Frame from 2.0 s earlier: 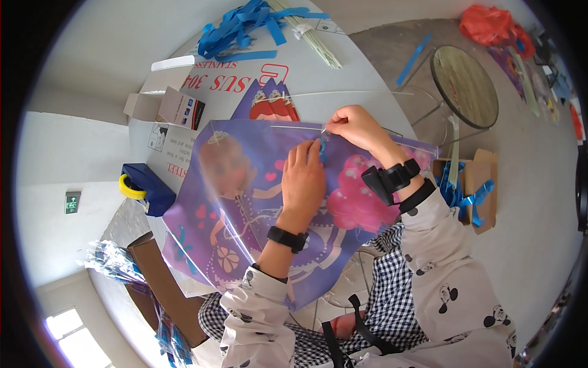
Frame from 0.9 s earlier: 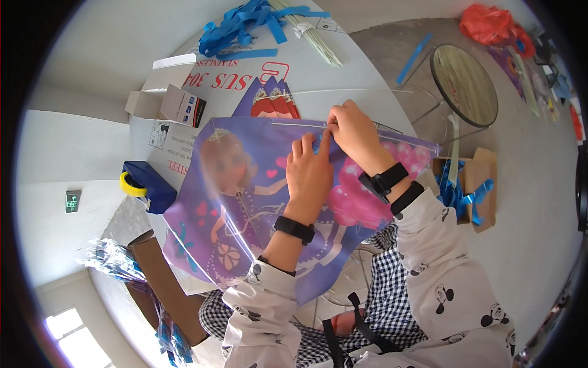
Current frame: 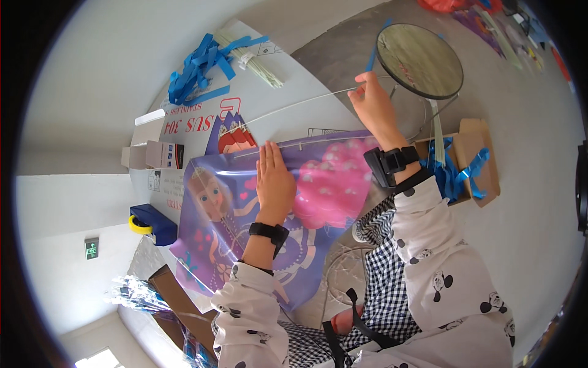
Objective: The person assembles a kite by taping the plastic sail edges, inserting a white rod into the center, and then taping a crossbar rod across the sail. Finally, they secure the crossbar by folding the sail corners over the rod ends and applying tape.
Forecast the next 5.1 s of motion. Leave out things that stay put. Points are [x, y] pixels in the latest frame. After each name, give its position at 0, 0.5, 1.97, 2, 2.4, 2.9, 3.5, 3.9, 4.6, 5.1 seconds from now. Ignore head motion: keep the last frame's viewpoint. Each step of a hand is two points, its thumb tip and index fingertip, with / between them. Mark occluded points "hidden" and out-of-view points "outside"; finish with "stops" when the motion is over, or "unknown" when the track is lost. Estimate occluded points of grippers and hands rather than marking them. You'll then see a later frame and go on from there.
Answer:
purple princess kite sail: [250, 216] [246, 221] [253, 217] [254, 218] [251, 215] [244, 223] [191, 298] [194, 300] [196, 296] [252, 203]
thin white rod with connector: [299, 102] [300, 103] [261, 224] [264, 222] [413, 90] [404, 56] [161, 281] [167, 285] [167, 270] [283, 29]
left hand: [287, 168]/[273, 143] [291, 168]/[264, 149] [267, 269]/[241, 254] [266, 267]/[241, 254] [262, 264]/[241, 253] [246, 270]/[230, 261] [258, 323]/[241, 314] [233, 318]/[228, 314] [241, 319]/[237, 314] [240, 289]/[221, 280]
right hand: [351, 92]/[360, 80] [347, 107]/[345, 113] [301, 221]/[293, 209] [305, 220]/[297, 208] [402, 98]/[406, 109] [393, 93]/[397, 94] [253, 331]/[247, 326] [248, 330]/[244, 332] [247, 324]/[245, 323] [360, 77]/[364, 75]

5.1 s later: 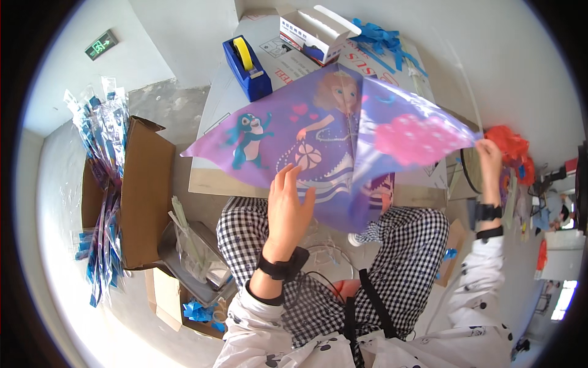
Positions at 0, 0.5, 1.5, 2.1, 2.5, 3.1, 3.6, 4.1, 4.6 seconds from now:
purple princess kite sail: [335, 143] [342, 150] [322, 133] [303, 136] [289, 132] [289, 145] [304, 149] [316, 149] [359, 155]
thin white rod with connector: [470, 97] [428, 101] [261, 127] [250, 130] [243, 132] [250, 121] [251, 126] [315, 137] [381, 150]
left hand: [310, 190]/[298, 167] [338, 203]/[329, 173] [291, 168]/[281, 169] [255, 166]/[249, 174] [214, 147]/[214, 148] [200, 149]/[195, 150] [275, 169]/[259, 148] [296, 170]/[277, 143] [314, 178]/[308, 151]
right hand: [478, 142]/[478, 143] [446, 122]/[439, 116] [263, 136]/[255, 129] [235, 155]/[228, 150] [234, 151]/[227, 143] [269, 123]/[261, 115] [261, 126]/[257, 120] [334, 137]/[328, 127] [392, 161]/[393, 152]

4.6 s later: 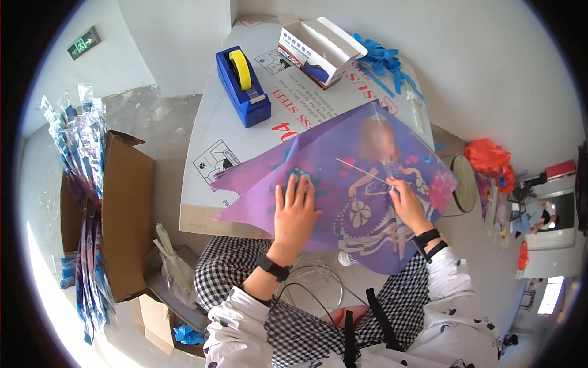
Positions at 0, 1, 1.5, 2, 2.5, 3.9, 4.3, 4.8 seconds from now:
purple princess kite sail: [363, 189] [387, 190] [385, 194] [375, 192] [337, 200] [314, 182] [325, 176] [325, 176]
thin white rod with connector: [381, 180] [392, 180] [389, 177] [390, 174] [313, 166] [304, 157] stops
left hand: [315, 211]/[311, 184] [359, 242]/[352, 228] [262, 190]/[256, 168] [313, 218]/[308, 209] [302, 217]/[301, 205] [293, 204]/[280, 174] stops
right hand: [392, 192]/[392, 183] [401, 190]/[401, 183] [399, 189]/[400, 182] [399, 187]/[400, 181] [330, 168]/[327, 158] [320, 156]/[314, 147] [318, 158]/[315, 149] [314, 155]/[312, 150]

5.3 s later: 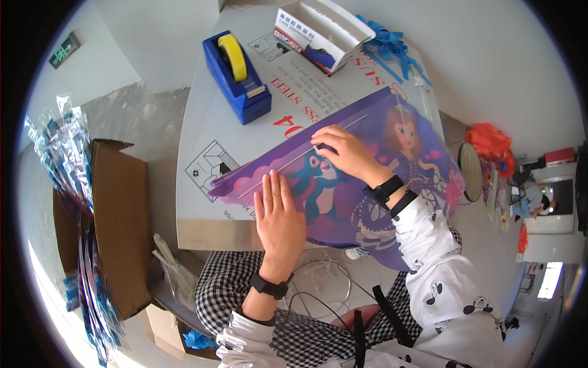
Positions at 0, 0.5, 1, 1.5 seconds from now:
purple princess kite sail: [358, 186] [365, 184] [368, 178] [368, 178]
left hand: [294, 210]/[281, 178] [291, 211]/[279, 178] [292, 198]/[288, 167] [253, 121]/[256, 109]
right hand: [319, 150]/[317, 142] [318, 151]/[315, 142] [318, 139]/[312, 123] [247, 81]/[248, 87]

